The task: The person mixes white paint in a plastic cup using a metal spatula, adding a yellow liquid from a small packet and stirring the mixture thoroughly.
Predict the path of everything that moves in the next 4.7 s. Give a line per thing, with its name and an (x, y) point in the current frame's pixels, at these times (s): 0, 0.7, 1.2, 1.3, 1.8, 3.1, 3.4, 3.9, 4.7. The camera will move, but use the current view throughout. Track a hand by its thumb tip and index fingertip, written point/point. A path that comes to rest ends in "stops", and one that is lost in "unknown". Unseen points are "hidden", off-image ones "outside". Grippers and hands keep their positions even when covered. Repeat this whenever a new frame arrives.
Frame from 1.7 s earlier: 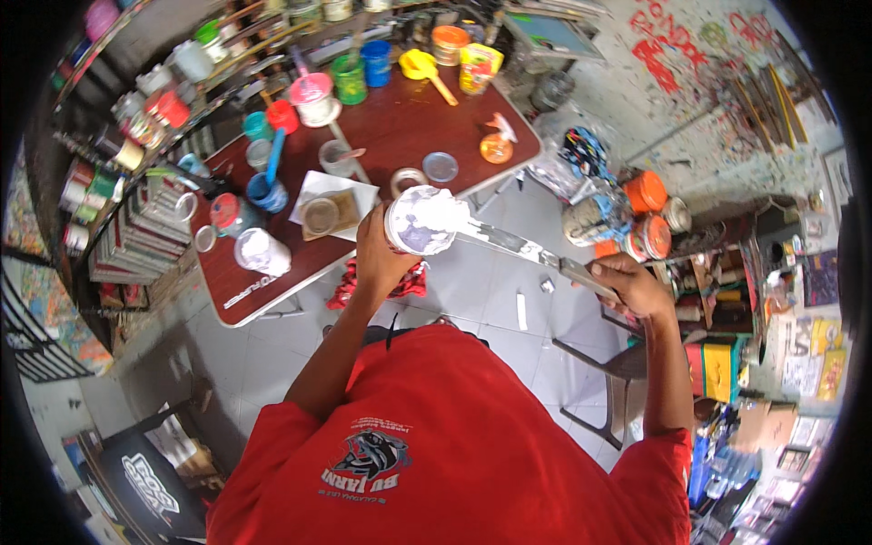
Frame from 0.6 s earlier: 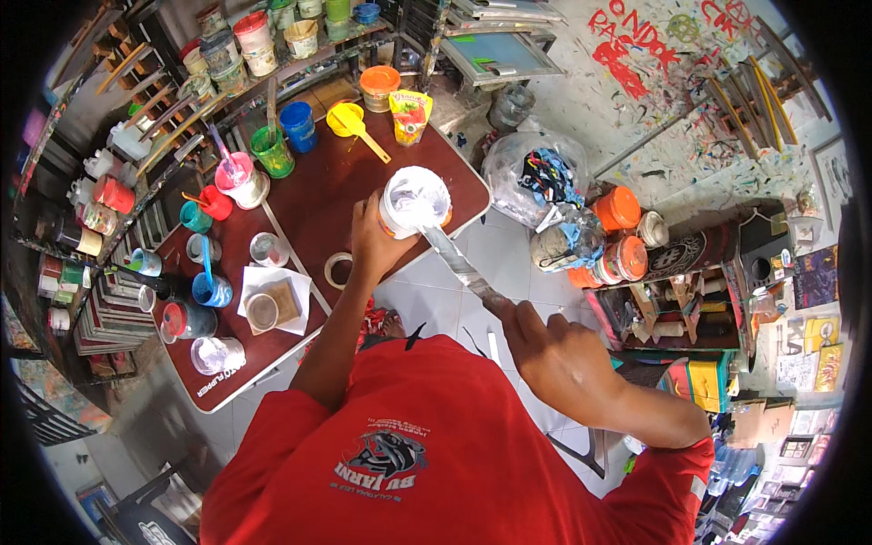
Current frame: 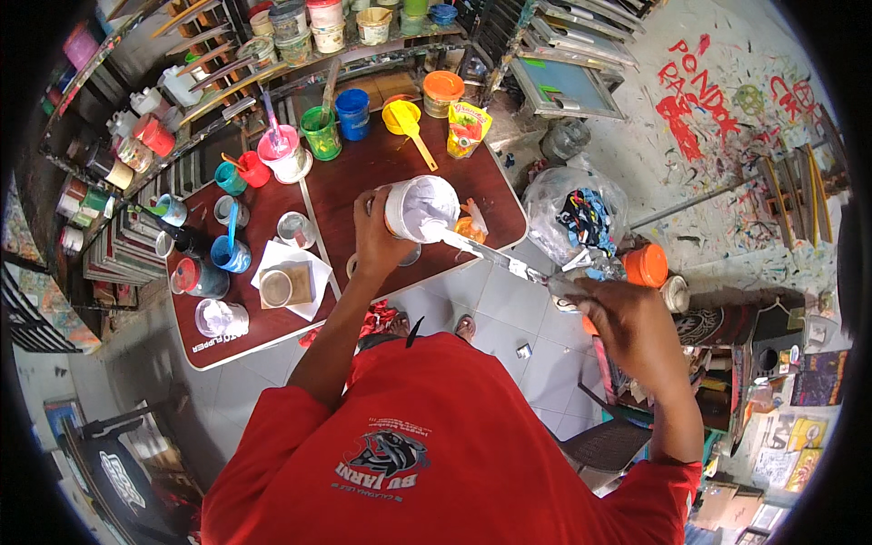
white plastic paint cup: (421, 210) (417, 205) (427, 207) (428, 205) (414, 207) (419, 236) (423, 239) (437, 247) (419, 251)
long metal spatula: (507, 263) (517, 279) (551, 257) (556, 252) (543, 253) (504, 271) (522, 249) (544, 222) (447, 277)
left hand: (420, 230)/(392, 187) (415, 224)/(376, 190) (418, 225)/(380, 193) (419, 224)/(384, 193) (409, 232)/(372, 199) (400, 248)/(377, 212) (412, 257)/(378, 211) (433, 272)/(414, 225) (429, 284)/(395, 252)
right hand: (586, 311)/(582, 285) (554, 304)/(544, 317) (600, 283)/(588, 292) (604, 279)/(592, 282) (583, 302)/(576, 274) (498, 292)/(494, 308) (514, 271)/(512, 279) (541, 265)/(542, 254) (446, 305)/(422, 256)

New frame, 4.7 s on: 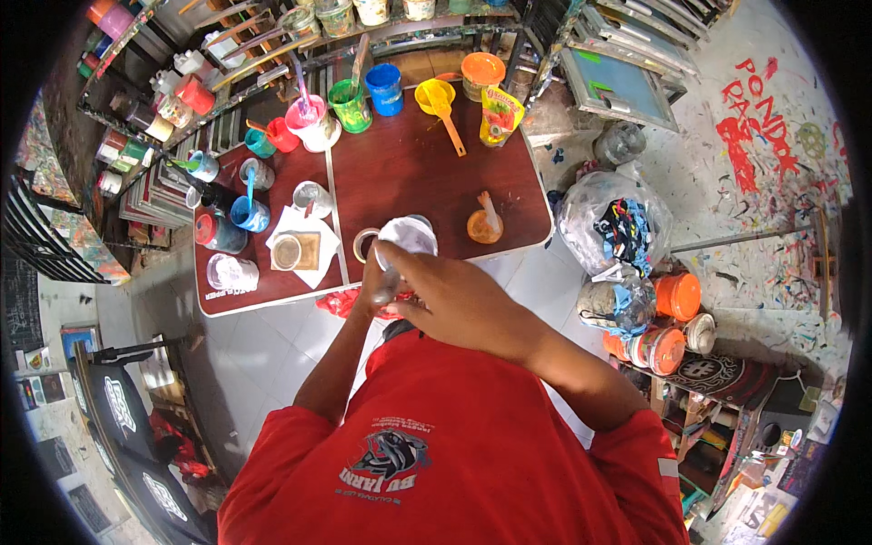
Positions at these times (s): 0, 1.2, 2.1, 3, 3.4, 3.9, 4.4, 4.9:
white plastic paint cup: (407, 240) (406, 175) (398, 162) (399, 152) stops
long metal spatula: (390, 279) (399, 200) (364, 152) (363, 124) stops
yellow plastic pouch: (500, 117) (500, 117) (509, 127) (402, 186) (367, 187) (365, 192) (359, 186) (358, 184)
left hand: (421, 273)/(395, 235) (410, 191)/(394, 166) (408, 180)/(388, 154) (417, 221)/(402, 201) (377, 214)/(372, 200) (369, 220)/(367, 210) (358, 212)/(357, 212) (356, 214)/(350, 203)
right hand: (402, 304)/(384, 250) (554, 152)/(558, 144) (523, 120)/(528, 124) (408, 158)/(405, 167) (397, 179)/(397, 179) (377, 177)/(371, 176) (374, 171)/(366, 169) (370, 166)/(364, 166)

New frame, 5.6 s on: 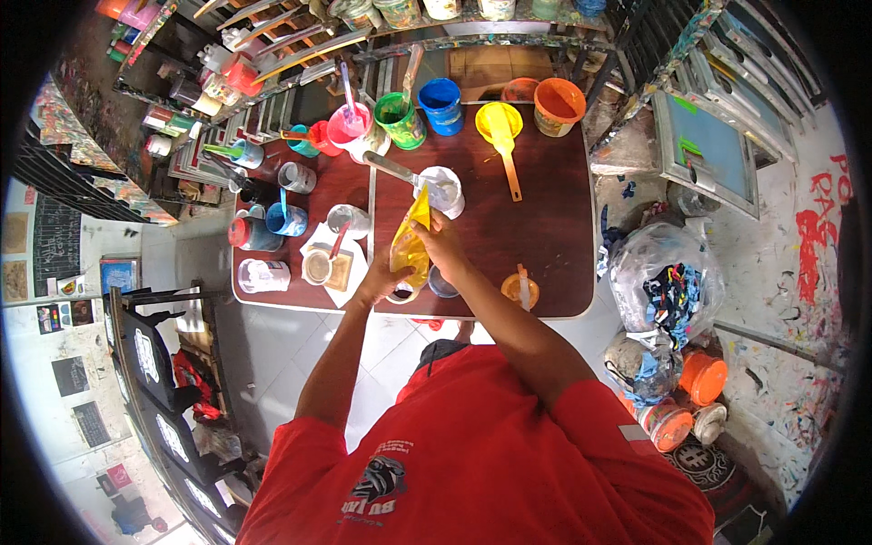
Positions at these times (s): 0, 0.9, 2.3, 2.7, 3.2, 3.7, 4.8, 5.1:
white plastic paint cup: (440, 191) (440, 191) (443, 194) (440, 190) (431, 240) (408, 303) (476, 347) (448, 331)
long metal spatula: (402, 172) (402, 172) (401, 175) (396, 174) (263, 282) (225, 394) (365, 522) (405, 436)
yellow plastic pouch: (411, 241) (534, 223) stops
left hand: (415, 271)/(413, 243) (448, 291)/(431, 267) (466, 225)/(434, 184) (459, 208)/(435, 184) (447, 260)/(427, 211) (440, 300)/(411, 239) (495, 357)/(473, 288) (476, 343)/(432, 293)
right hand: (412, 221)/(411, 212) (547, 217)/(549, 221) (639, 300)/(643, 277) (598, 301)/(607, 270) (339, 266)/(320, 217) (239, 377)/(266, 340) (464, 502)/(482, 445) (490, 366)/(516, 366)

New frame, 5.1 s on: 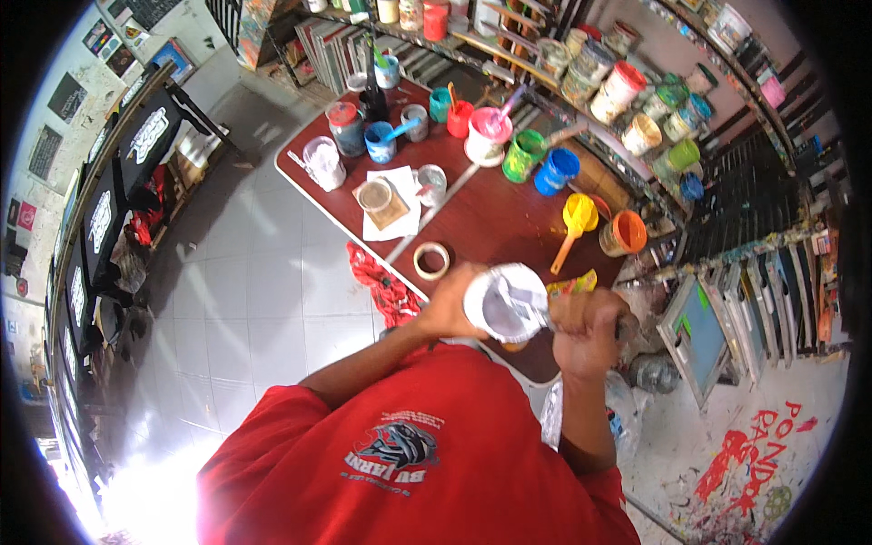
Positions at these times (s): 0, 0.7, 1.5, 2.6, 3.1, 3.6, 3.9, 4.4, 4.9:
white plastic paint cup: (505, 302) (454, 328) (290, 351) (242, 377) (230, 411) (266, 447) (267, 448) (244, 423) (225, 395)
long metal spatula: (552, 313) (480, 377) (209, 410) (183, 443) (256, 427) (299, 469) (298, 471) (269, 449) (240, 414)
left hand: (493, 335)/(493, 274) (456, 355)/(436, 301) (300, 374)/(267, 330) (262, 394)/(229, 371) (252, 419)/(219, 412) (287, 444)/(258, 453) (293, 449)/(257, 454) (276, 428)/(234, 427) (250, 412)/(214, 395)
right hand: (610, 305)/(590, 332) (566, 364)/(544, 371) (214, 453)/(250, 427) (208, 473)/(182, 440) (207, 455)/(193, 427) (229, 449)/(229, 428) (238, 451)/(238, 430) (284, 382)/(288, 372) (382, 358)/(387, 354)

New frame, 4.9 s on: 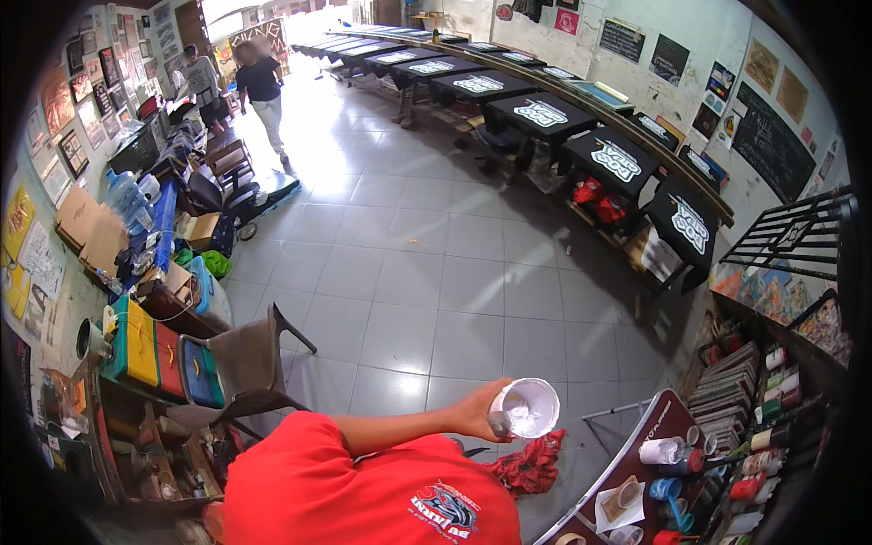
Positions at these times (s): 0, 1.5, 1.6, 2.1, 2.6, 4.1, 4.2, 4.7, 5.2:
white plastic paint cup: (526, 409) outside outside outside outside outside outside outside outside
long metal spatula: (503, 421) outside outside hidden hidden hidden hidden hidden hidden
left hand: (509, 440)/(522, 387) outside outside outside outside outside outside outside outside
right hand: (507, 522)/(506, 522) outside outside outside unknown

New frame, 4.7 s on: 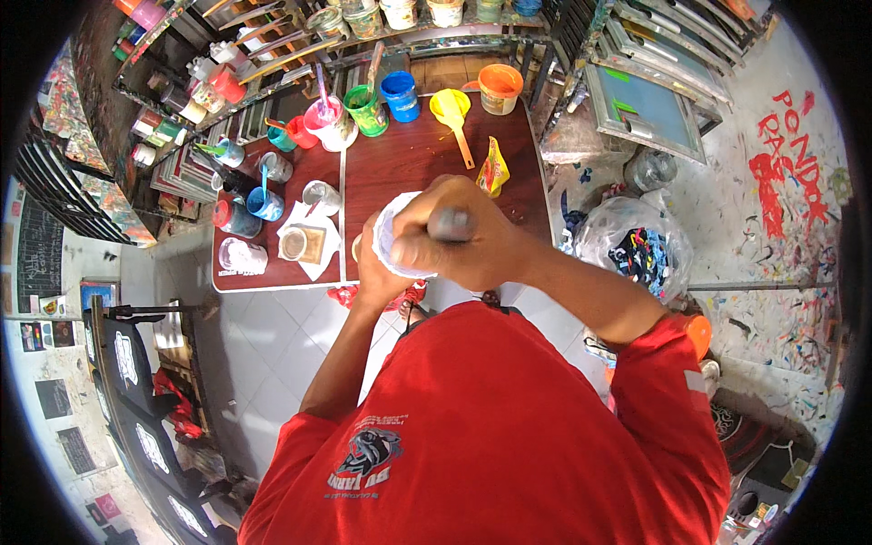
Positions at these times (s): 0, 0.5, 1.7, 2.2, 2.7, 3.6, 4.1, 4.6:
white plastic paint cup: (402, 234) (401, 221) (348, 263) (279, 331) (303, 354) (418, 260) (453, 257) (464, 240)
long metal spatula: (444, 225) (440, 222) (343, 310) (257, 401) (316, 409) (454, 274) (475, 279) (483, 266)
orange spray bottle: (478, 237) (478, 237) (478, 237) (476, 240) (437, 205) (419, 181) stops
left hand: (439, 261)/(410, 210) (432, 254)/(392, 206) (372, 281)/(350, 264) (309, 334)/(278, 326) (334, 356)/(311, 352) (433, 284)/(401, 258) (465, 280)/(435, 249) (477, 261)/(450, 231)
right hand: (392, 260)/(408, 255) (391, 259)/(401, 251) (489, 228)/(486, 182) (477, 258)/(493, 238) (448, 220)/(450, 205) (537, 216)/(537, 209) (508, 192)/(525, 179) (507, 167)/(518, 174)

